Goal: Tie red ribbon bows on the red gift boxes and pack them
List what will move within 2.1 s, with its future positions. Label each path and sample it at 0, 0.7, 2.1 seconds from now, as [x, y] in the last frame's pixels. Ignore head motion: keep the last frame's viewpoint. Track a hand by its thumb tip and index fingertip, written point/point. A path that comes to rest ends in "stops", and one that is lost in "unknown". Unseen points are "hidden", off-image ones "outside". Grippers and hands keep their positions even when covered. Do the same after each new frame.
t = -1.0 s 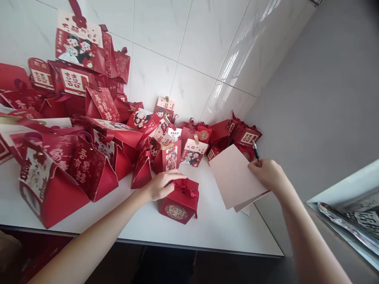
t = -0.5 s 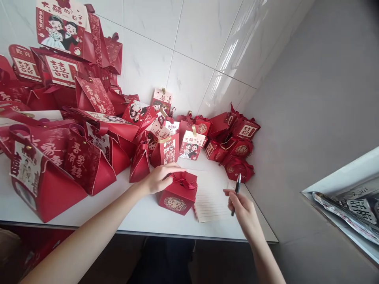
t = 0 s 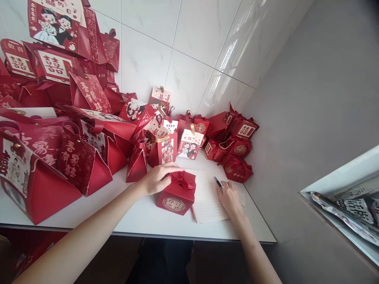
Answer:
red hexagonal gift box with ribbon bow: [176, 193] [179, 215] [183, 216]
left hand: [169, 178]/[184, 172] [168, 209]/[186, 190] [171, 202]/[157, 218]
right hand: [220, 183]/[219, 184] [188, 217]/[189, 210] [201, 205]/[204, 223]

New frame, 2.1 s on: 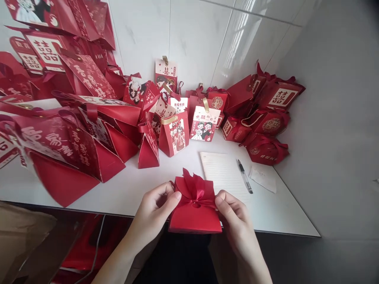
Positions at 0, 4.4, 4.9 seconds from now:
left hand: [180, 191]/[166, 207] [65, 162]/[25, 148] [122, 177]/[121, 158]

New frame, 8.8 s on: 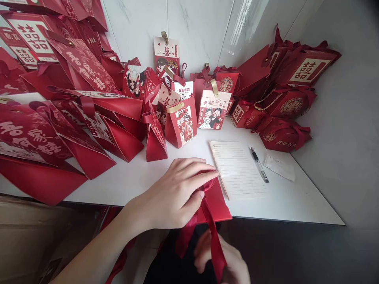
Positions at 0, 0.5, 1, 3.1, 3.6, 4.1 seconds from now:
red hexagonal gift box with ribbon bow: [207, 204] [200, 197] [201, 197] hidden hidden [219, 199]
left hand: [201, 189]/[221, 177] [179, 175]/[161, 195] [177, 184]/[168, 204] unknown
right hand: [209, 280]/[190, 271] [240, 197]/[236, 204] [219, 178]/[226, 193] unknown

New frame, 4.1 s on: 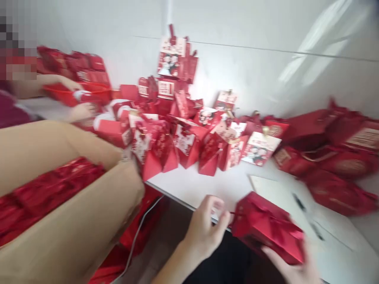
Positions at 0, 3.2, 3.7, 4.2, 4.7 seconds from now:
red hexagonal gift box with ribbon bow: [266, 227] [235, 204] [235, 198] [235, 193] [234, 192]
black and clear pen: [308, 216] hidden [168, 147] [167, 142] [332, 196]
left hand: [228, 213]/[226, 206] [238, 224]/[215, 176] unknown

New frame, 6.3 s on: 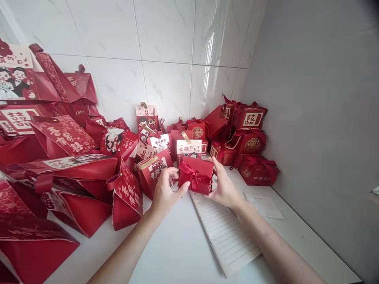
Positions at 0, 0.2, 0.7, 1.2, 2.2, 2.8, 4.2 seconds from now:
red hexagonal gift box with ribbon bow: [196, 175] [194, 175] [194, 177] [194, 179] [198, 171] [190, 187] [193, 187]
left hand: [184, 181]/[177, 174] [188, 183]/[182, 184] [186, 179]/[185, 183] [185, 178]/[181, 183] [192, 193]/[193, 198] [186, 179]/[179, 165] [180, 175]/[175, 187]
right hand: [200, 190]/[212, 156] [198, 191]/[209, 158] [198, 192]/[207, 161] [198, 193]/[206, 160] [202, 184]/[212, 156] [198, 205]/[196, 165] [202, 175]/[210, 185]

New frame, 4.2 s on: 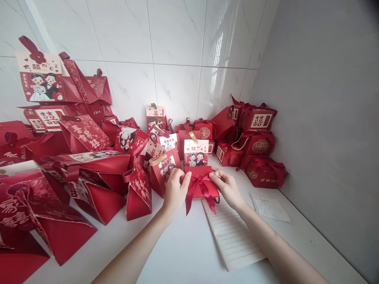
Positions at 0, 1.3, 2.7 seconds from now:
red hexagonal gift box with ribbon bow: [200, 183] [199, 178] [206, 165]
left hand: [188, 171]/[183, 182] [185, 169]/[184, 173] [174, 174]/[179, 181]
right hand: [210, 171]/[217, 182] [200, 195]/[210, 160] [213, 174]/[223, 154]

